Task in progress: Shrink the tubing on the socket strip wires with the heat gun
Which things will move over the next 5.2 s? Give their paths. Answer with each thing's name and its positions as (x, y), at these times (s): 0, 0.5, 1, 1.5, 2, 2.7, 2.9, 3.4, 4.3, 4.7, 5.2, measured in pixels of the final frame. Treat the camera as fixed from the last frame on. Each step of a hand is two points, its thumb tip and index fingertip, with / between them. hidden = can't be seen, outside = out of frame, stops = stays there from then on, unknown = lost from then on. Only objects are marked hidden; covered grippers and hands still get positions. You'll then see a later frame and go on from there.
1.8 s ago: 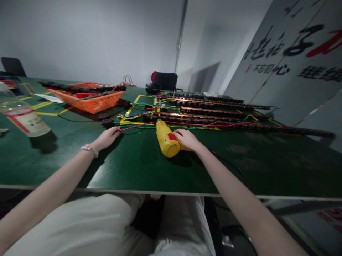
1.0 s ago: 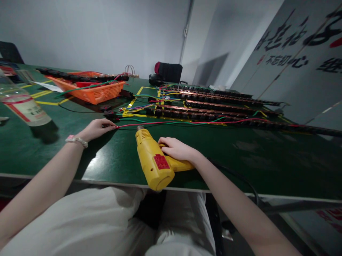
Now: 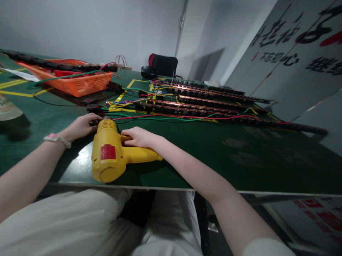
yellow heat gun: (111, 151) (111, 151) (113, 151) (133, 147) (156, 142) (157, 142) (157, 141) (143, 143) (120, 148) (146, 144) (150, 144)
left hand: (100, 126)/(103, 122) (98, 118)/(97, 119) (97, 118)/(96, 121) (95, 117)/(94, 120) (94, 116)/(94, 119) (105, 120)/(102, 123) (105, 119)/(101, 124) (104, 118)/(100, 125) (98, 119)/(98, 122) stops
right hand: (124, 143)/(123, 141) (125, 143)/(126, 141) (126, 142)/(128, 140) (143, 139)/(144, 138) (163, 137)/(163, 137) (164, 137)/(161, 136) (164, 137)/(162, 137) (151, 138)/(150, 137) (133, 141)/(134, 138) (154, 139)/(154, 139) (158, 139)/(157, 138)

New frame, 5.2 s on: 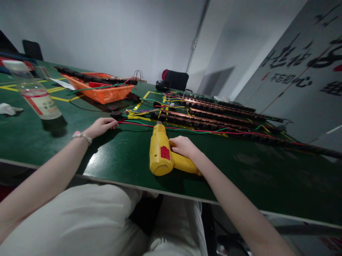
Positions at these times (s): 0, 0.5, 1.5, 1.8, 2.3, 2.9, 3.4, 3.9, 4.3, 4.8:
yellow heat gun: (162, 151) (129, 154) (132, 151) (139, 149) (143, 147) (130, 148) (113, 149) (132, 148) (155, 148) (149, 147)
right hand: (170, 147)/(169, 146) (141, 148)/(142, 146) (145, 147)/(146, 145) (154, 147)/(154, 145) (155, 146)/(155, 143) (145, 145)/(145, 143) (130, 144)/(131, 142) (146, 145)/(146, 143) (165, 146)/(164, 146) (161, 145)/(160, 143)

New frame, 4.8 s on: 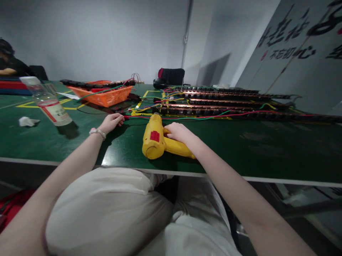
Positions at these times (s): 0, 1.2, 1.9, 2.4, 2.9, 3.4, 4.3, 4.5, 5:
yellow heat gun: (156, 139) (127, 143) (127, 143) (144, 140) (160, 141) (139, 141) (127, 142) (128, 143) (134, 142)
right hand: (166, 134)/(165, 134) (141, 137)/(140, 134) (141, 137)/(141, 134) (155, 136)/(155, 135) (169, 137)/(169, 137) (151, 135)/(152, 133) (141, 136)/(142, 133) (142, 136)/(142, 133) (148, 136)/(149, 134)

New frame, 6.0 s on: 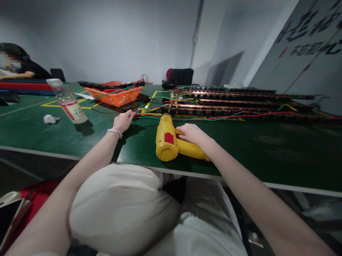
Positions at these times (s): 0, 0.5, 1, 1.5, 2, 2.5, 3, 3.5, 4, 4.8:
yellow heat gun: (168, 140) (148, 140) (139, 141) (143, 142) (169, 139) (168, 140) (140, 142) (143, 141) (165, 141) (159, 139)
right hand: (177, 135)/(177, 134) (159, 134)/(160, 132) (152, 135)/(152, 133) (155, 136)/(156, 134) (179, 135)/(179, 134) (177, 135)/(177, 134) (153, 136)/(153, 133) (156, 136)/(156, 133) (175, 136)/(175, 135) (170, 134)/(170, 132)

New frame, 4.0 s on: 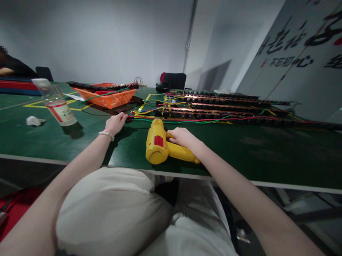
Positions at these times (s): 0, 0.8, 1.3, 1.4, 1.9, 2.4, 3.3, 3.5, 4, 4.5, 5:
yellow heat gun: (159, 143) (152, 142) (126, 144) (126, 144) (144, 142) (169, 140) (134, 144) (133, 144) (154, 143) (156, 143) (130, 144)
right hand: (168, 139)/(168, 137) (163, 136)/(163, 135) (140, 137)/(141, 134) (139, 137)/(141, 134) (156, 137)/(156, 135) (178, 137)/(178, 137) (146, 138)/(147, 135) (146, 137)/(146, 135) (164, 138)/(165, 136) (166, 138)/(166, 136) (143, 137)/(144, 135)

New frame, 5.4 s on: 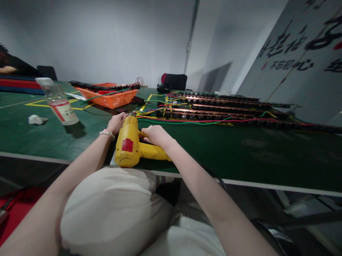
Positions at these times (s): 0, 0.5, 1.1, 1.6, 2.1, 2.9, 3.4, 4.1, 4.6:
yellow heat gun: (129, 144) (149, 143) (160, 142) (136, 144) (133, 143) (160, 141) (164, 146) (164, 146) (156, 146)
left hand: (128, 116)/(126, 121) (129, 117)/(127, 123) (129, 117)/(127, 123) (130, 118)/(127, 123) (129, 117)/(127, 123) (130, 118)/(128, 124) (136, 124)/(136, 122) (138, 124)/(135, 126) (136, 120)/(133, 126)
right hand: (143, 138)/(144, 135) (159, 139)/(160, 137) (170, 138)/(171, 138) (150, 139)/(150, 136) (146, 139)/(146, 135) (170, 138)/(170, 137) (175, 141)/(174, 140) (174, 141)/(173, 140) (166, 141)/(165, 140)

